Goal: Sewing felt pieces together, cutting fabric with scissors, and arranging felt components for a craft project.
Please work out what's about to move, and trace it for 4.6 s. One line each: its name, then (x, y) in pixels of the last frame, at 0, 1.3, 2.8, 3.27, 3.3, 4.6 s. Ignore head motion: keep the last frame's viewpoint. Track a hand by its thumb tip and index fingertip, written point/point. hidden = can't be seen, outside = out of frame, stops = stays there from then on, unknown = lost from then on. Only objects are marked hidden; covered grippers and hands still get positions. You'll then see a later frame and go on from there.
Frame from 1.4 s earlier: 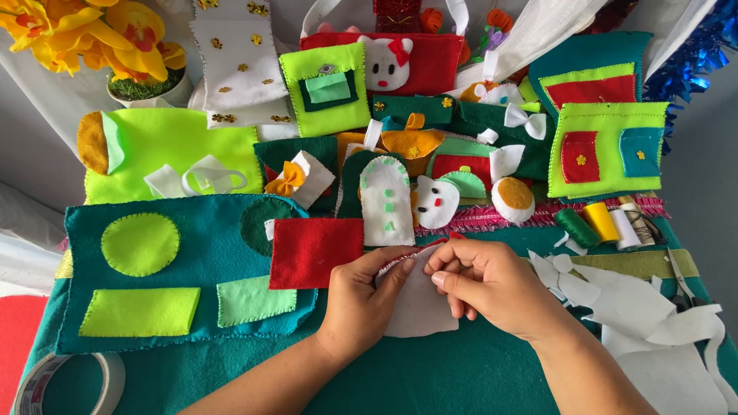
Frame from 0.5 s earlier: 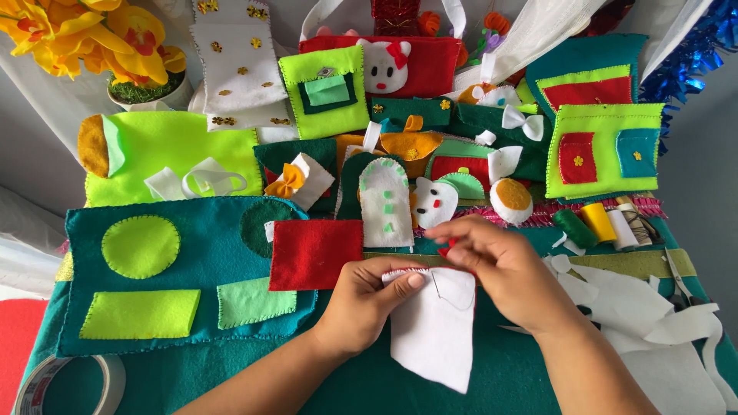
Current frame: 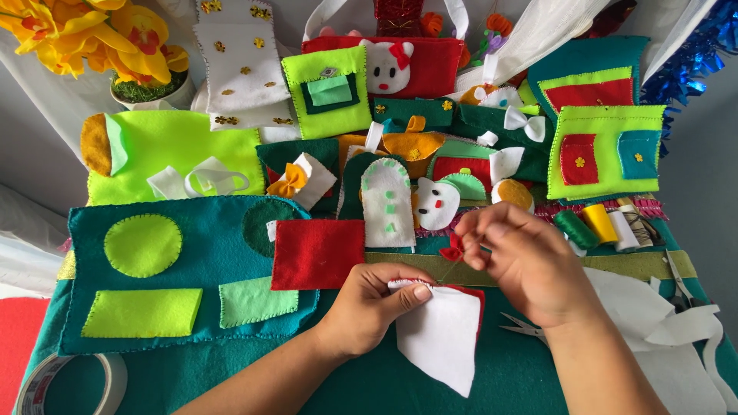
white and red felt piece: (441, 332) (421, 298) (424, 298) (438, 324) (438, 324) (420, 302)
sewing needle with thread: (474, 239) (429, 265) (445, 254) (437, 276) (438, 270) (423, 268)
left hand: (427, 290)/(437, 287) (416, 267)/(420, 252) (413, 274)/(419, 255) (433, 291)/(444, 276) (433, 291)/(444, 275) (417, 271)/(420, 251)
right hand: (490, 236)/(484, 237) (431, 275)/(432, 284) (453, 250)/(446, 246) (439, 265)/(435, 268) (439, 263)/(435, 266) (431, 274)/(426, 280)

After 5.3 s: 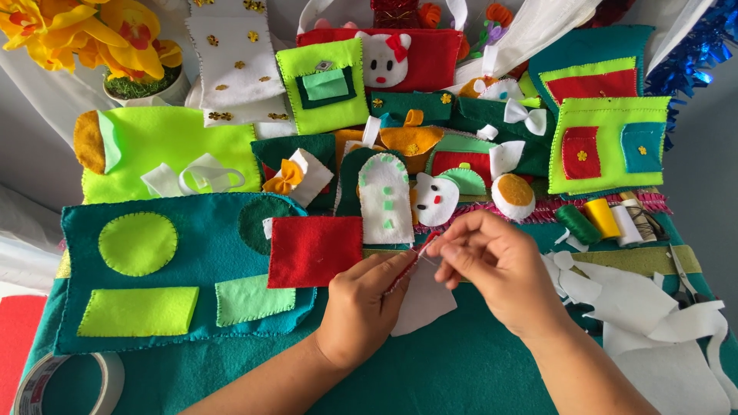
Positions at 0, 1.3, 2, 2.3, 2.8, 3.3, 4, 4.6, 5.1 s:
white and red felt piece: (421, 297) (438, 334) (420, 297) (417, 301) (420, 299) (435, 306) (430, 320) (417, 311) (414, 305)
sewing needle with thread: (436, 250) (533, 231) (425, 272) (418, 264) (422, 262) (452, 238) (534, 226) (421, 275) (421, 269)
left hand: (409, 272)/(414, 252) (424, 295)/(438, 292) (406, 259)/(408, 247) (411, 266)/(415, 249) (410, 273)/(416, 251) (420, 275)/(431, 262) (424, 276)/(431, 257) (416, 267)/(417, 260) (412, 271)/(416, 255)
right hand: (441, 252)/(442, 247) (541, 211)/(536, 207) (431, 276)/(429, 275) (426, 274)/(415, 274) (429, 268)/(420, 270) (458, 236)/(440, 233) (547, 202)/(539, 207) (427, 283)/(421, 284) (428, 284)/(422, 288)

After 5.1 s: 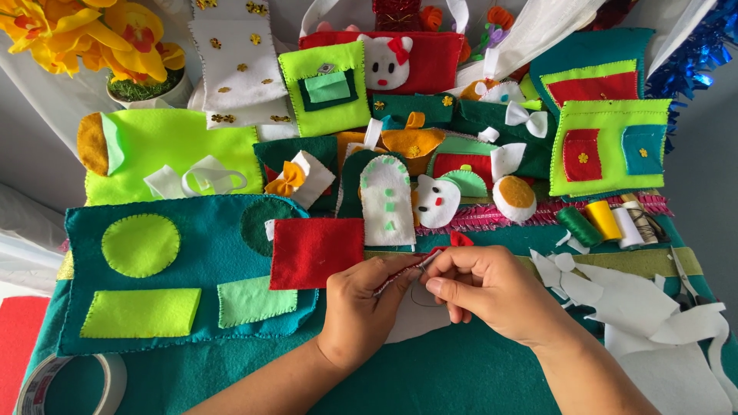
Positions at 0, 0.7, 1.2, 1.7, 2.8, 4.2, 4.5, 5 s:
white and red felt piece: (416, 307) (421, 306) (426, 302) (427, 305) (420, 305) (432, 308) (425, 301) (426, 304)
sewing needle with thread: (423, 271) (423, 271) (449, 241) (466, 236) (426, 270) (535, 227) (434, 262) (427, 267)
left hand: (414, 273)/(418, 257) (414, 275)/(417, 255) (412, 277)/(422, 259) (418, 280)/(431, 269) (411, 271)/(417, 255) (420, 278)/(428, 268) (409, 266)/(409, 258) (415, 278)/(418, 261)
right hand: (430, 286)/(424, 290) (430, 277)/(420, 279) (454, 245)/(448, 245) (476, 232)/(468, 229) (432, 278)/(428, 284) (542, 209)/(527, 194) (438, 276)/(434, 277) (430, 274)/(430, 282)

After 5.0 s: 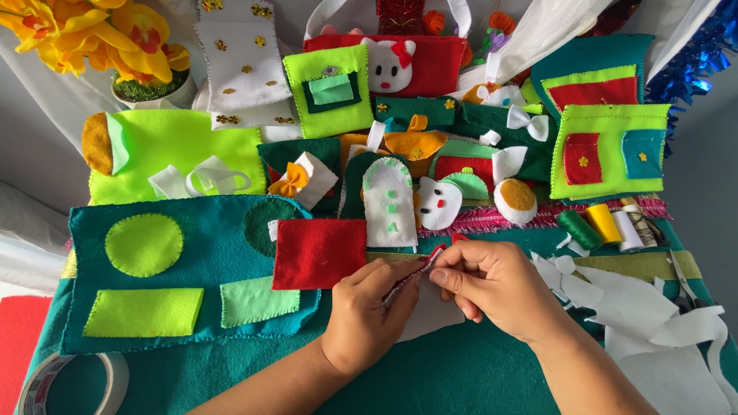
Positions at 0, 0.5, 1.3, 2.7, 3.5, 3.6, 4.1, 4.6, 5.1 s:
white and red felt piece: (429, 304) (432, 308) (433, 307) (431, 305) (436, 330) (433, 331) (423, 305) stops
sewing needle with thread: (429, 267) (431, 264) (529, 216) (431, 267) (441, 260) (449, 241) (473, 247) (433, 273) (438, 261)
left hand: (418, 278)/(421, 261) (421, 287)/(426, 271) (416, 280)/(425, 263) (418, 280)/(422, 263) (429, 284)/(437, 270) (427, 285)/(437, 270) (406, 265)/(409, 257) (416, 270)/(417, 259) (422, 284)/(426, 268)
right hand: (432, 275)/(432, 282) (434, 271)/(445, 267) (533, 212)/(535, 208) (439, 277)/(432, 282) (444, 258)/(441, 269) (456, 245)/(449, 249) (477, 250)/(464, 255) (435, 279)/(437, 294) (442, 262)/(444, 261)

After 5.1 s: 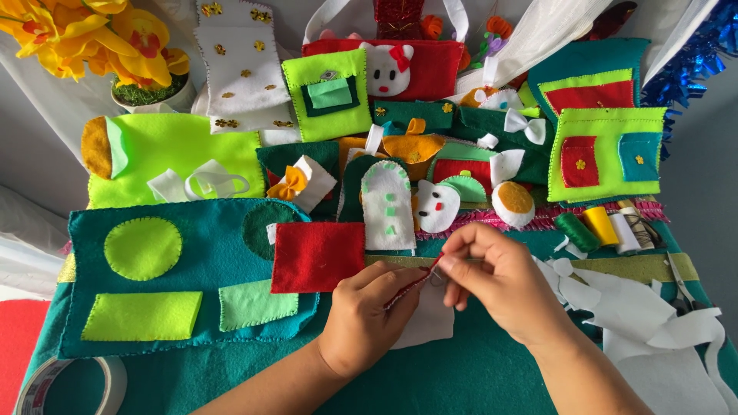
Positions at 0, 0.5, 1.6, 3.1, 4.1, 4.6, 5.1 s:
white and red felt piece: (426, 309) (427, 325) (423, 311) (422, 333) (421, 310) (422, 311) (429, 321)
sewing needle with thread: (437, 263) (465, 253) (429, 271) (471, 250) (433, 270) stops
left hand: (421, 286)/(425, 270) (424, 286)/(429, 274) (416, 276)/(417, 262) (423, 287)/(427, 275) (415, 272)/(414, 260) (418, 278)/(419, 264) (426, 291)/(430, 276)
right hand: (441, 264)/(443, 262) (478, 239)/(473, 237) (434, 282)/(437, 293) (488, 230)/(479, 227) (438, 278)/(438, 290) (437, 274)/(437, 284) (438, 268)/(424, 271)

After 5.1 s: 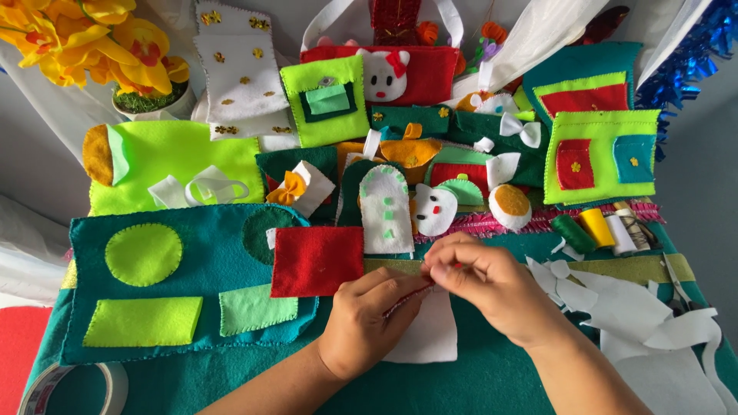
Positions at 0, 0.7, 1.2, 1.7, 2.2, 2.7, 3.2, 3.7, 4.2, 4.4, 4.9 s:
sewing needle with thread: (429, 270) (443, 259) (435, 268) (434, 269) (444, 255) (493, 223) (442, 254) (433, 268) (433, 273) (436, 264) (516, 217)
left hand: (423, 293)/(427, 279) (411, 277)/(411, 264) (413, 277)/(413, 265) (415, 283)/(415, 269) (418, 288)/(420, 273) (415, 287)/(418, 275) (409, 272)/(408, 260) (408, 271)/(406, 260) (420, 296)/(425, 280) (419, 293)/(422, 278) (415, 283)/(418, 271)
right hand: (435, 270)/(422, 273) (452, 266)/(445, 273) (437, 280)/(436, 282) (437, 280)/(430, 284) (447, 255)/(445, 257) (492, 234)/(483, 243) (448, 261)/(441, 261) (437, 279)/(438, 289) (438, 282)/(436, 292) (442, 264)/(446, 260) (513, 223)/(510, 221)

